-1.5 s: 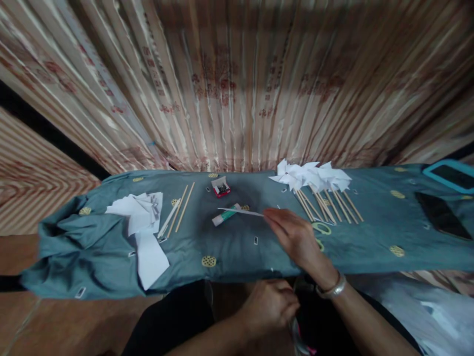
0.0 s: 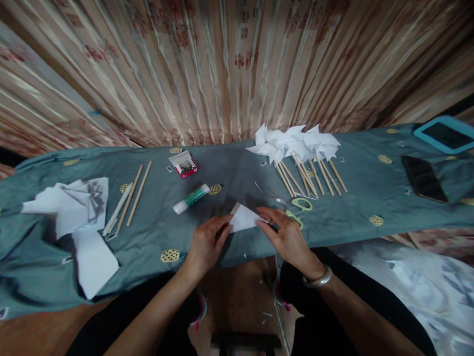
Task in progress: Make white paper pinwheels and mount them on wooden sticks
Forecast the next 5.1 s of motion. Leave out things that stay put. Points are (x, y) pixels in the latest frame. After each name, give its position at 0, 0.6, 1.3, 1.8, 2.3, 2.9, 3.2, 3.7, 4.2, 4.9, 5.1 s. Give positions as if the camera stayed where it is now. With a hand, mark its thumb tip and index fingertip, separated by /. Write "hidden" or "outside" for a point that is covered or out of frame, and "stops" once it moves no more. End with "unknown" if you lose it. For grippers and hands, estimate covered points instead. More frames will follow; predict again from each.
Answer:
left hand: (230, 226)/(234, 217) (248, 252)/(250, 227) (232, 220)/(231, 205) (233, 220)/(232, 205) (233, 220)/(232, 205) (233, 219)/(231, 206) (234, 219)/(235, 213) stops
right hand: (257, 221)/(256, 210) (257, 217)/(255, 208) (256, 215)/(255, 208) (255, 215)/(255, 208) (255, 215)/(255, 209) (254, 216)/(255, 208) (254, 216)/(254, 208) (254, 216)/(255, 208) (251, 213)/(254, 205) (237, 225)/(239, 207) (239, 225)/(241, 207)

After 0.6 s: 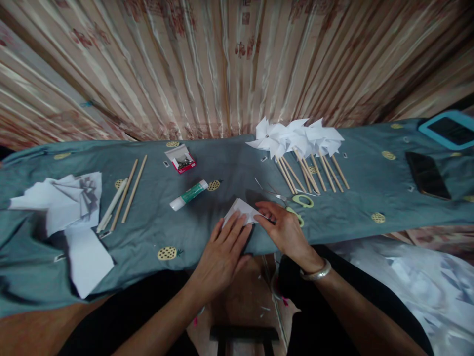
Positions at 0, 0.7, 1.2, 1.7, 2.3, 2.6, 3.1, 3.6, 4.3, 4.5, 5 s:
left hand: (247, 249)/(249, 225) (231, 217)/(230, 202) (232, 217)/(230, 201) (232, 217)/(231, 202) (232, 216)/(230, 202) (233, 216)/(234, 210) stops
right hand: (257, 214)/(254, 205) (255, 212)/(254, 205) (255, 212)/(254, 205) (254, 211)/(254, 205) (254, 213)/(254, 205) (253, 213)/(254, 204) (253, 213)/(254, 205) (251, 210)/(254, 202) (236, 222)/(238, 203) (238, 222)/(240, 203) (260, 216)/(259, 200)

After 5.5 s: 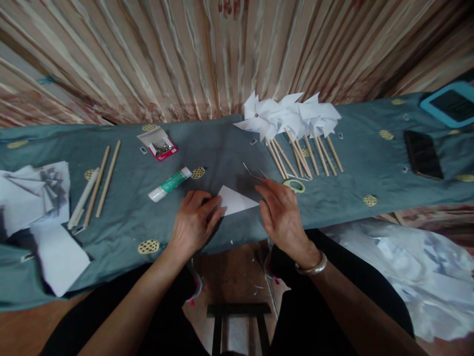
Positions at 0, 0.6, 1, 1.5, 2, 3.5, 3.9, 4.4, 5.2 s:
white paper square: (233, 202) (229, 202) (228, 202) (226, 203) (224, 205) (227, 212) (232, 212) (229, 204) (222, 210)
left hand: (222, 208)/(223, 201) (223, 213)/(221, 200) (216, 216)/(217, 201) (204, 219)/(207, 205) (196, 219)/(201, 209) (216, 203)/(218, 195) (224, 204)/(233, 209) (225, 204)/(220, 212) (224, 216)/(218, 203)
right hand: (262, 204)/(251, 189) (248, 220)/(233, 214) (249, 221)/(234, 213) (249, 222)/(233, 214) (249, 218)/(234, 209) (250, 207)/(244, 210) (257, 206)/(249, 209) (254, 214)/(244, 214) (248, 224)/(239, 220)

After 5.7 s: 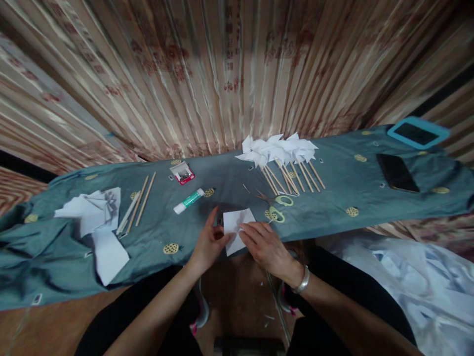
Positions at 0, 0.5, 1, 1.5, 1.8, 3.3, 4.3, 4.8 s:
left hand: (234, 232)/(216, 207) (225, 233)/(240, 228) (231, 243)/(241, 239) (234, 239)/(240, 235) (234, 231)/(237, 226) (230, 230)/(235, 226) stops
right hand: (245, 238)/(239, 235) (249, 237)/(242, 234) (255, 241)/(245, 238) (251, 240)/(245, 237) (254, 232)/(248, 224) (254, 227)/(246, 223) stops

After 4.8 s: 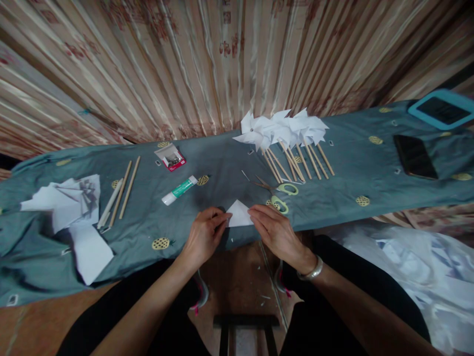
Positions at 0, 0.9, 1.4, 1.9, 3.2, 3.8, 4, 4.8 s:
left hand: (226, 220)/(233, 216) (227, 220)/(233, 216) (227, 220)/(233, 216) (227, 220)/(233, 215) (217, 244)/(219, 225) (243, 238)/(242, 213) (242, 236)/(242, 213) (237, 239)/(242, 213)
right hand: (254, 218)/(244, 216) (247, 227)/(235, 217) (245, 226)/(236, 214) (238, 226)/(237, 205) (236, 228)/(238, 204) (238, 226)/(237, 204) (238, 226)/(238, 203) (237, 245)/(234, 226)

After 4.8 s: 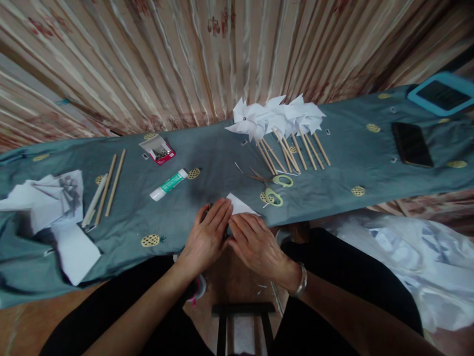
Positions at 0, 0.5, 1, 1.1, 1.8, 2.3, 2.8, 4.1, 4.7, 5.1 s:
white paper square: (237, 207) (238, 208) (239, 209) (239, 209) (236, 209) (230, 211) (226, 216) (227, 184) (213, 177) (185, 160)
green-handled scissors: (268, 182) (268, 182) (268, 182) (268, 182) (268, 182) (268, 182) (268, 182) (272, 183) (269, 193) (262, 204)
left hand: (230, 233)/(235, 207) (229, 231)/(236, 207) (226, 231)/(239, 212) (225, 231)/(239, 213) (220, 235)/(232, 212) (198, 246)/(203, 221) (207, 232)/(203, 210) (220, 187)/(218, 188) (204, 175)/(199, 172) (178, 164)/(179, 163)
right hand: (229, 239)/(226, 221) (242, 238)/(236, 220) (260, 235)/(257, 218) (262, 235)/(258, 218) (249, 227)/(248, 209) (248, 226)/(247, 208) (242, 213)/(239, 212) (278, 188)/(278, 176) (273, 198)/(269, 189) (254, 221)/(244, 202)

